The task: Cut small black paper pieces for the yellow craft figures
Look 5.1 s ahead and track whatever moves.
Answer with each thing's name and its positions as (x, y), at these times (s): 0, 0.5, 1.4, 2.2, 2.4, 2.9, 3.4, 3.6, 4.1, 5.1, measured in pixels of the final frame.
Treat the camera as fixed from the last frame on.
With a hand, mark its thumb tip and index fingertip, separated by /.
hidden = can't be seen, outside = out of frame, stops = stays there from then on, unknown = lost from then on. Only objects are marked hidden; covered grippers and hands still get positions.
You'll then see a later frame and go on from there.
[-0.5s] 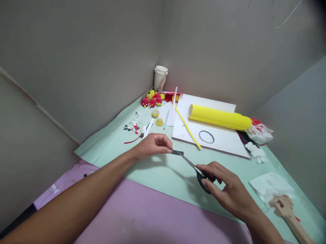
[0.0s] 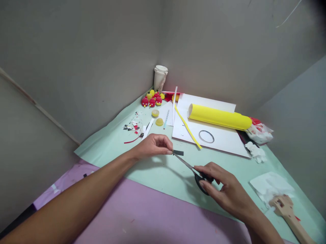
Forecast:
black-handled scissors: (195, 172) (198, 166) (189, 166) stops
small black paper piece: (174, 152) (172, 146) (174, 144) stops
left hand: (172, 154)/(170, 151) (171, 145)/(170, 144) (174, 146)/(172, 146) (175, 149)/(173, 150) stops
right hand: (202, 181)/(193, 171) (203, 174)/(196, 165) (193, 174)/(187, 163) stops

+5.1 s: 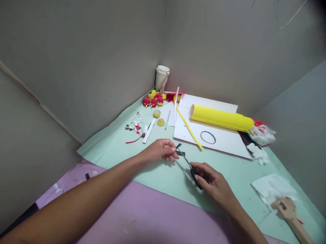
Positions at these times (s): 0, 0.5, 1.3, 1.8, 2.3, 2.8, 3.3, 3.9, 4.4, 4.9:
black-handled scissors: (192, 168) (192, 167) (192, 167) (192, 167) (192, 168) (192, 168) (191, 168) (188, 173) (187, 177) (188, 172)
small black paper piece: (178, 146) (177, 144) (177, 144) (178, 145) (178, 145) (179, 146) (178, 146) (172, 153) (171, 156) (170, 141)
triangular black paper scrap: hidden hidden hidden hidden hidden hidden hidden (170, 158) (167, 163) (131, 174)
left hand: (178, 150)/(175, 151) (178, 148)/(174, 150) (177, 148)/(174, 150) (177, 150)/(175, 151) (178, 150)/(175, 151) (178, 149)/(175, 151) (177, 150)/(175, 152) (174, 145)/(172, 147) (173, 156)/(170, 159) (171, 138)/(168, 143)
right hand: (196, 176)/(189, 166) (196, 176)/(190, 166) (197, 175)/(190, 166) (196, 176)/(189, 166) (196, 176)/(189, 167) (196, 175)/(189, 166) (196, 176)/(189, 168) (194, 181)/(187, 172) (192, 185)/(184, 177) (194, 180)/(187, 170)

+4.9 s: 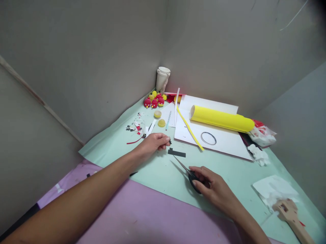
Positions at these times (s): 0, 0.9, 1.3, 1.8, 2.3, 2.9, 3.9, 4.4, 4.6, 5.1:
black-handled scissors: (189, 173) (184, 170) stops
small black paper piece: (170, 142) (158, 118) (160, 117) (161, 119) (161, 119) (161, 119) (161, 119) (161, 119) (161, 119) (162, 112)
left hand: (172, 139)/(169, 144) (158, 118)/(157, 119) (160, 116)/(160, 117) (161, 118)/(160, 120) (160, 119)/(160, 121) (160, 119)/(160, 121) (160, 119)/(160, 121) (160, 119)/(160, 121) (160, 119)/(160, 121) (161, 113)/(161, 115)
right hand: (195, 181)/(188, 171) (190, 175)/(183, 169) (189, 175)/(182, 167) (189, 175)/(182, 169) (189, 175)/(182, 169) (189, 175)/(182, 169) (191, 179)/(182, 171) stops

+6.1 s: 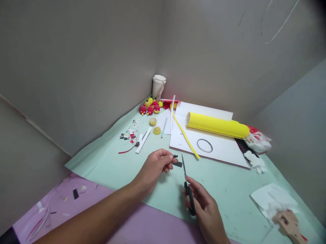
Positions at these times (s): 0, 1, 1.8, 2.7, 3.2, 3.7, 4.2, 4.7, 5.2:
left hand: (175, 158)/(173, 159) (180, 163)/(178, 163) (178, 160)/(176, 162) stops
right hand: (189, 191)/(185, 179) (188, 195)/(183, 182) (187, 196)/(183, 182) stops

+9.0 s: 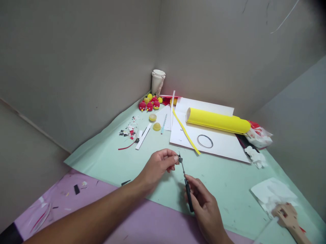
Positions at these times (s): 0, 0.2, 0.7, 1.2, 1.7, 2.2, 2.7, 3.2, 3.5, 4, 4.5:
black-handled scissors: (186, 181) (186, 181) (187, 181) (187, 181) (187, 182) (188, 182) (188, 182) (188, 182) (191, 178) (198, 169) (196, 171)
small black paper piece: (179, 157) (179, 157) (180, 157) (180, 157) (182, 160) (182, 160) (182, 160) (182, 160) (182, 160) (187, 174) (186, 177)
left hand: (180, 158)/(178, 160) (180, 158)/(178, 159) (180, 158)/(178, 159) (180, 158)/(179, 160) (182, 161)/(181, 162) (183, 162)/(181, 163) (183, 162)/(182, 163) (183, 162)/(182, 164) (183, 162)/(182, 164) (186, 174)/(186, 175) (187, 176)/(187, 178)
right hand: (188, 192)/(183, 177) (188, 192)/(184, 177) (189, 192)/(184, 178) (189, 192)/(185, 178) (189, 192)/(186, 177) (189, 192)/(186, 177) (189, 192)/(186, 177) (189, 191)/(186, 177) (192, 187)/(189, 175) (200, 185)/(201, 167) (198, 188)/(198, 168)

